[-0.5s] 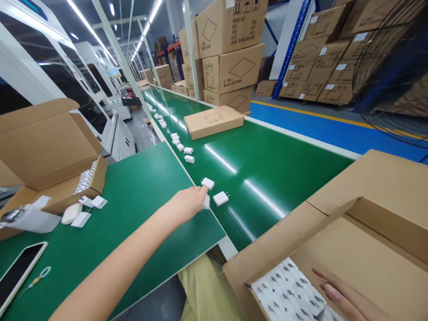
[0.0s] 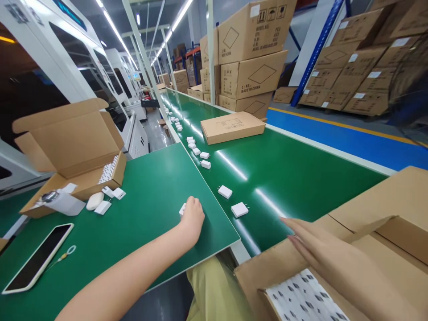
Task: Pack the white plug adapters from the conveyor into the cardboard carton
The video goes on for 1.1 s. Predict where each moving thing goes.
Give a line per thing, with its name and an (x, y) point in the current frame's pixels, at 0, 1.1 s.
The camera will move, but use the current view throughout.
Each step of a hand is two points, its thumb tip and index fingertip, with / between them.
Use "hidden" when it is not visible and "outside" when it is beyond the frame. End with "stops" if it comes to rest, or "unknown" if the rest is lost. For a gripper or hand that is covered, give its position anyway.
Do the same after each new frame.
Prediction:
white plug adapter: (239, 210) (218, 197)
white plug adapter: (225, 192) (214, 195)
left hand: (196, 216)/(195, 219) (174, 200)/(183, 205)
right hand: (279, 230)/(266, 214) (215, 200)/(220, 196)

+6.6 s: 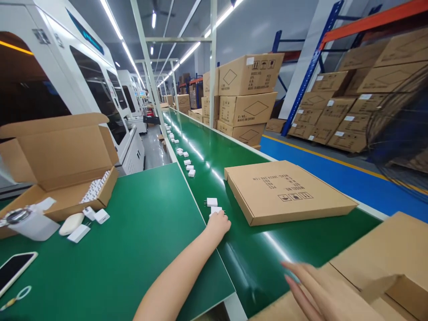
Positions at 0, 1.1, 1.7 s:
bunch of white plug adapters: (216, 211) (199, 245) (195, 247)
bunch of white plug adapters: hidden (214, 214) (214, 251)
left hand: (225, 222)/(228, 225) (200, 257)/(201, 236) (192, 242)/(197, 232)
right hand: (292, 279)/(276, 262) (210, 211)/(211, 209) (212, 263)/(205, 239)

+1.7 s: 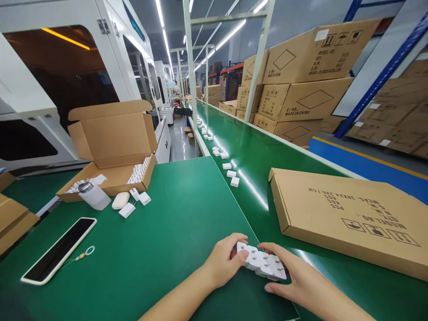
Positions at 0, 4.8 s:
left hand: (246, 249)/(249, 239) (221, 225)/(225, 224)
right hand: (270, 280)/(258, 249) (291, 267)/(282, 261)

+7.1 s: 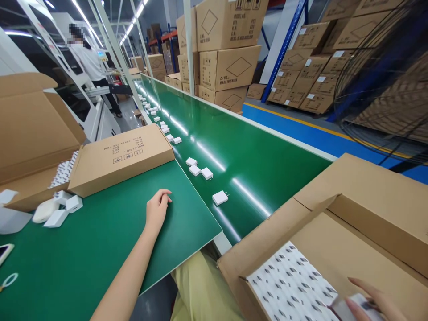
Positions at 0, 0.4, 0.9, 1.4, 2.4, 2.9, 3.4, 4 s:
white plug adapter: (220, 197) (220, 197) (228, 212) hidden hidden hidden hidden hidden
white plug adapter: (207, 173) (207, 173) (207, 173) (216, 186) hidden hidden hidden hidden
white plug adapter: (195, 170) (195, 170) (195, 170) (195, 170) (195, 170) (195, 170) (195, 170) (225, 206)
white plug adapter: (191, 162) (191, 162) (191, 162) (191, 162) (191, 162) (191, 162) (191, 162) (204, 205)

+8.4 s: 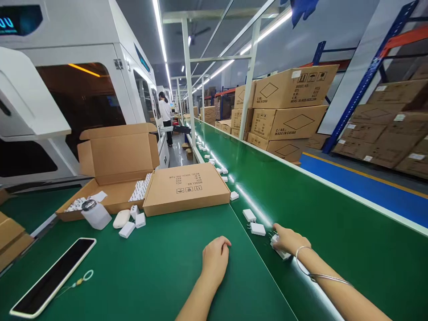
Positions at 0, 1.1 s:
left hand: (223, 243)/(232, 246) (303, 281)/(301, 272)

